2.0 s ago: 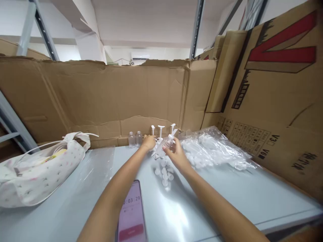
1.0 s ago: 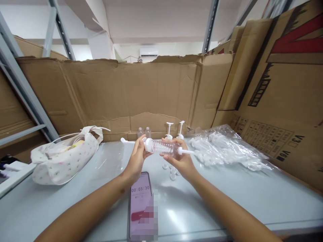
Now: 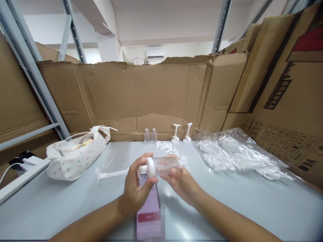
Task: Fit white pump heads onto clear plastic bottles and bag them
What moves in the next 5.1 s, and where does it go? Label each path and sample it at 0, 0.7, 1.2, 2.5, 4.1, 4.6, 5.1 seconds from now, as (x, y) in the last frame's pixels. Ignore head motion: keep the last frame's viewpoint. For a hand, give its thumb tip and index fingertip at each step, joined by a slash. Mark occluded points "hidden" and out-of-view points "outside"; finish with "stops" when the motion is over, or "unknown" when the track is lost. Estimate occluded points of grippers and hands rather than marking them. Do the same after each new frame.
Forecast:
clear ribbed bottle with white nozzle: (167, 165) (170, 166) (170, 168) (130, 138) (155, 148) (148, 159) (170, 144)
white pump head: (136, 171) (140, 171) (140, 178) (147, 154) (167, 157) (167, 158) (191, 143)
clear plastic bag: (116, 162) (116, 162) (116, 162) (116, 162) (117, 162) (113, 166) (97, 165)
left hand: (153, 177)/(144, 160) (155, 178)/(152, 161) (156, 185)/(158, 168) (148, 153)/(145, 148) (115, 182)/(120, 170) (100, 174)/(102, 174) (60, 146)/(70, 153)
right hand: (172, 170)/(168, 159) (172, 178)/(171, 157) (174, 171)/(166, 161) (162, 167)/(158, 159) (167, 163)/(165, 157) (173, 156)/(166, 156) (198, 141)/(190, 140)

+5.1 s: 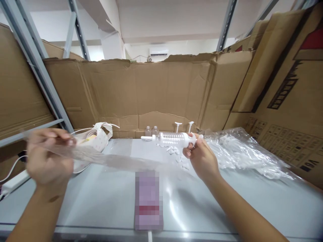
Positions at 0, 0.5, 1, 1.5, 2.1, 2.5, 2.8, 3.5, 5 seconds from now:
clear ribbed bottle with white nozzle: (171, 140) (162, 147) (162, 152) (172, 142) (165, 155) (161, 185) (147, 227) (158, 190) (168, 167)
white pump head: (191, 140) (182, 145) (187, 148) (198, 136) (183, 134) (164, 157) (155, 203) (160, 163) (167, 146)
clear plastic bag: (101, 159) (144, 167) (137, 187) (146, 188) (150, 193) (153, 196) (149, 199) (152, 174) (161, 160)
left hand: (67, 138)/(77, 145) (136, 144)/(134, 145) (147, 139)/(145, 140) (149, 140)/(146, 140) (158, 149)/(156, 153) (155, 149)/(156, 152) (152, 145)/(152, 150) (141, 110)/(142, 109) (161, 150)/(160, 148)
right hand: (198, 137)/(191, 137) (193, 143)/(185, 143) (198, 146)/(189, 145) (214, 133)/(203, 131) (189, 126)/(179, 126) (165, 154)/(157, 149) (169, 161)/(168, 159) (159, 203)/(144, 180) (165, 160)/(163, 148)

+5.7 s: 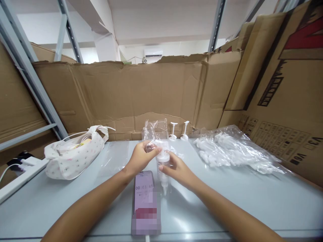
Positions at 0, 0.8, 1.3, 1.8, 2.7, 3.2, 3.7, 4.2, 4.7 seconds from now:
clear ribbed bottle with white nozzle: (164, 171) (164, 170) (177, 158) (201, 143) (198, 148) (188, 152) (180, 172) (178, 172) (177, 169)
white pump head: (163, 151) (164, 151) (170, 144) (186, 133) (186, 134) (178, 141) (167, 164) (164, 165) (165, 159)
clear plastic bag: (157, 165) (159, 164) (169, 154) (189, 135) (189, 144) (181, 154) (173, 177) (170, 177) (169, 172)
small white plastic pieces: hidden hidden hidden hidden hidden (158, 150) (140, 130) (145, 140) (142, 134)
left hand: (162, 148)/(157, 151) (161, 146)/(160, 150) (156, 146)/(155, 152) (168, 174)/(170, 156) (182, 171)/(180, 166) (163, 157)/(161, 154) (144, 130)/(143, 132) (147, 130)/(148, 135) (146, 134)/(144, 133)
right hand: (159, 166)/(157, 154) (160, 165)/(160, 151) (174, 156)/(174, 150) (190, 144)/(191, 137) (190, 146)/(190, 142) (182, 146)/(183, 150) (171, 167)/(173, 168) (168, 168)/(169, 168) (169, 166)/(170, 164)

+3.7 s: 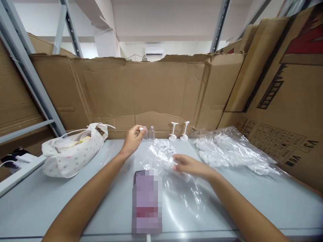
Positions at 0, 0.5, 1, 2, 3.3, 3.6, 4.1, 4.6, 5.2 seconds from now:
clear ribbed bottle with white nozzle: (182, 171) (179, 171) (178, 168) (180, 164) (213, 143) (210, 143) (212, 143) (190, 154) (200, 147)
white pump head: (168, 163) (166, 164) (166, 158) (171, 153) (215, 125) (212, 125) (213, 125) (180, 141) (194, 130)
clear plastic bag: (174, 176) (172, 176) (171, 172) (171, 165) (209, 133) (207, 134) (207, 135) (181, 149) (192, 141)
small white plastic pieces: (142, 129) (147, 139) (144, 132) hidden hidden hidden hidden hidden hidden
small white cap: hidden hidden hidden hidden hidden (213, 181) (186, 153) (157, 122) hidden
left hand: (146, 129)/(145, 130) (148, 129)/(149, 134) (147, 133)/(146, 132) (144, 139)/(143, 132) (206, 185)/(210, 185) (210, 187)/(212, 185) (212, 192)/(218, 190) (159, 125)/(161, 122) (166, 149)/(166, 144)
right hand: (173, 166)/(175, 167) (169, 167)/(171, 167) (170, 165)/(171, 164) (173, 162)/(172, 157) (213, 135)/(212, 133) (212, 135)/(210, 134) (212, 135)/(212, 134) (184, 151)/(182, 146) (196, 141)/(195, 137)

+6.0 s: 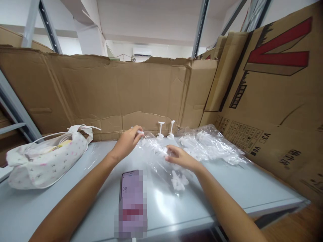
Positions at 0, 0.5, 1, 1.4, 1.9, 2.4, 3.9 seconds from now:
clear ribbed bottle with white nozzle: (175, 161) (173, 158) (156, 178) (157, 195) (155, 198) (157, 203) (157, 195)
white pump head: (164, 151) (163, 147) (153, 159) (155, 173) (150, 176) (151, 180) (152, 173)
clear plastic bag: (167, 162) (165, 159) (149, 176) (150, 196) (149, 195) (149, 197) (150, 194)
left hand: (142, 135)/(143, 134) (136, 134)/(134, 130) (149, 174)/(148, 160) (147, 174)/(147, 164) (137, 165)/(140, 159) (135, 160)/(135, 156) (136, 157)/(137, 150)
right hand: (165, 157)/(165, 154) (165, 155)/(165, 151) (155, 165)/(154, 157) (154, 159)/(152, 159) (154, 157)/(153, 162) (154, 157)/(152, 153) (157, 157)/(153, 153)

